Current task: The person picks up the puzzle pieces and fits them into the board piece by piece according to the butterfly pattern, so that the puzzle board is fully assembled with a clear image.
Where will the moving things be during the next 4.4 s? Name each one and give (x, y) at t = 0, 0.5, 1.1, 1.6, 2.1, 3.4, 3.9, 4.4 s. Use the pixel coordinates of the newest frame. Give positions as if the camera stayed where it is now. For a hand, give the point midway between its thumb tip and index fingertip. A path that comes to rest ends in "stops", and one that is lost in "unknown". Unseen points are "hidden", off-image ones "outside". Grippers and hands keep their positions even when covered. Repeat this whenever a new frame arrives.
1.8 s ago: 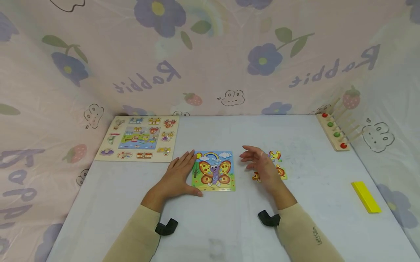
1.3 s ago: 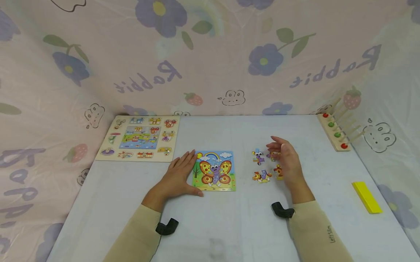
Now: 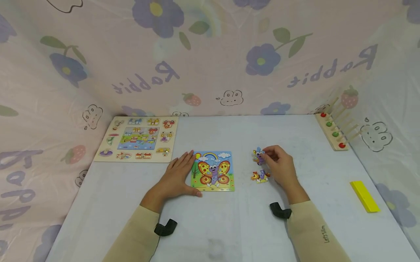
purple butterfly face puzzle piece: (259, 156) (244, 159) (222, 171) (215, 170) stops
right hand: (265, 153) (250, 157) (227, 168) (219, 168) (218, 166) (211, 178) stops

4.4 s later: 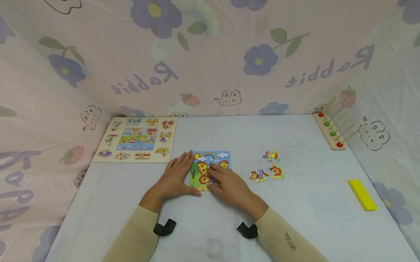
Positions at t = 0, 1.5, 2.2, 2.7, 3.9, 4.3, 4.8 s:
yellow spotted wing puzzle piece: (271, 156) (271, 156) (271, 156) (272, 155) (261, 153) (255, 156) (246, 159)
right hand: (209, 179) (287, 142) (273, 157) (277, 156) (269, 152) (262, 154) (253, 159)

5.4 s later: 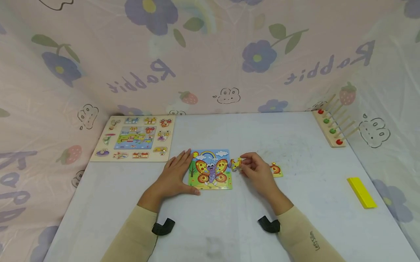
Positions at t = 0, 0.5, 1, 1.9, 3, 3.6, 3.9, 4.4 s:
yellow spotted wing puzzle piece: (237, 164) (231, 166) (223, 168) stops
right hand: (242, 162) (236, 166) (230, 169) (228, 168) (219, 179) (215, 180) stops

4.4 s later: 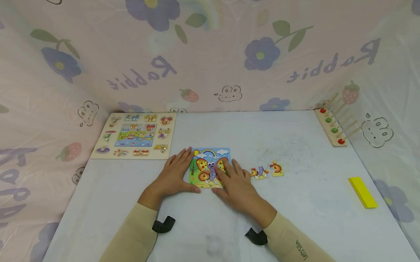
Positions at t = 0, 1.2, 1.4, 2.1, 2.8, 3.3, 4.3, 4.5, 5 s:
orange wing corner puzzle piece: (277, 170) (277, 170) (277, 170) (277, 170) (277, 169) (276, 170) (282, 170) (281, 171) (260, 183)
right hand: (216, 179) (248, 168) (265, 163) (288, 157) (278, 172) (281, 173) (280, 170) (278, 167) (263, 173)

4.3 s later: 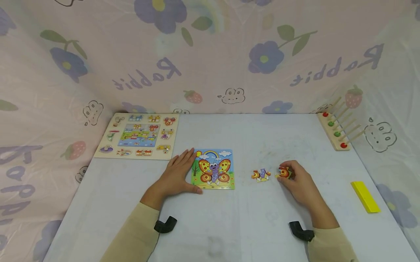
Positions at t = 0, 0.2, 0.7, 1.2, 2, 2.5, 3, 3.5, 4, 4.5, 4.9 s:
orange wing corner puzzle piece: (284, 172) (283, 173) (263, 185) (242, 182) (224, 180) stops
right hand: (283, 173) (280, 169) (265, 175) (246, 181) (228, 177) (229, 175) (222, 182) (223, 189) (222, 190) stops

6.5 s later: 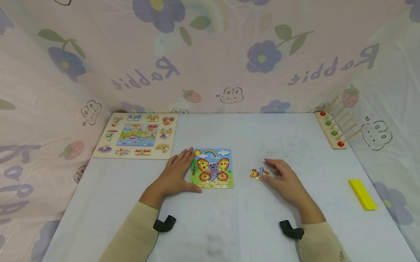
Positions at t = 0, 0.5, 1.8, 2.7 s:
purple butterfly tail puzzle piece: (259, 174) (261, 174) (217, 178) (213, 178)
right hand: (267, 169) (267, 174) (228, 179) (218, 181)

